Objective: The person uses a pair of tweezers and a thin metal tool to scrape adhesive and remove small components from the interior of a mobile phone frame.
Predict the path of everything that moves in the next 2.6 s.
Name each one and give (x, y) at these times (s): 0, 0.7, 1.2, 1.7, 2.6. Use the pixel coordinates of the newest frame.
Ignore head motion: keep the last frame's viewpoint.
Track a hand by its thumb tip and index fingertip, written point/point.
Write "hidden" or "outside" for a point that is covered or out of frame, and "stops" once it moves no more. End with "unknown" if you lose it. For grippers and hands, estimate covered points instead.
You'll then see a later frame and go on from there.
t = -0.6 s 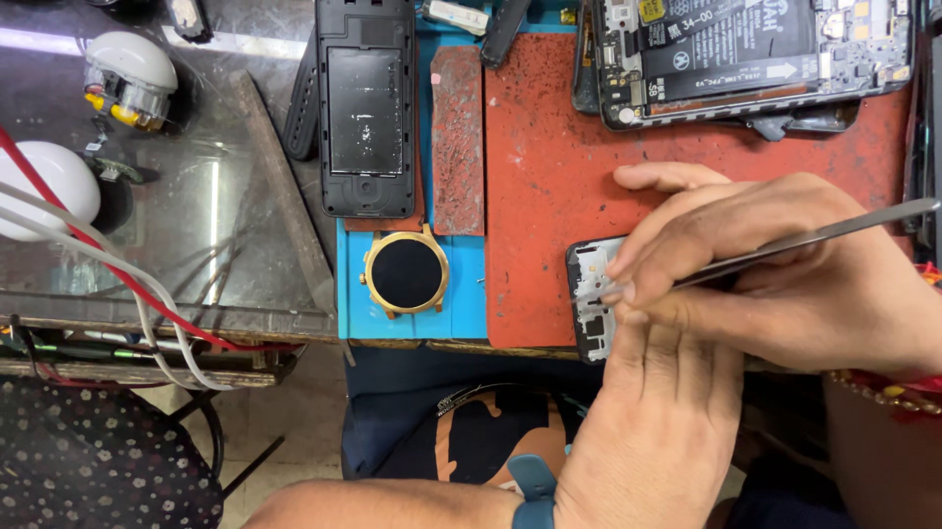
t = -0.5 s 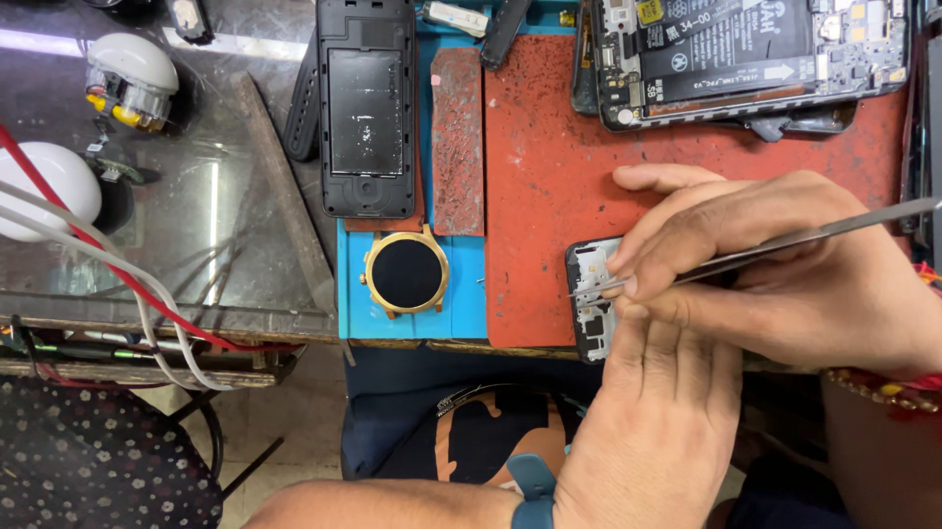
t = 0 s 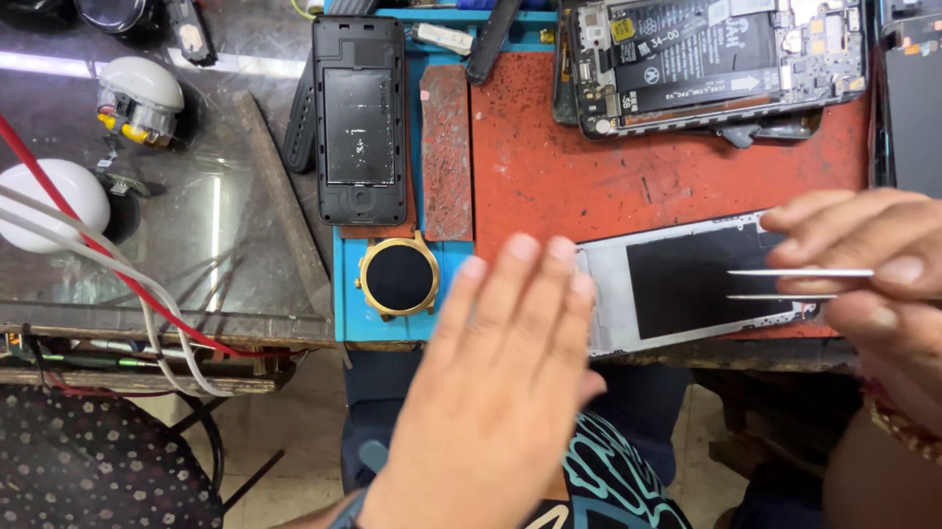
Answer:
metal tweezers: (861, 284) (932, 394) outside (618, 433) (898, 293)
left hand: (595, 388)/(587, 289) (579, 407)/(571, 398) (562, 438)/(561, 394) (592, 417)/(581, 306) outside
right hand: (853, 301)/(874, 274) outside/(930, 412) outside (685, 387)/(642, 319) (895, 346)/(934, 317)

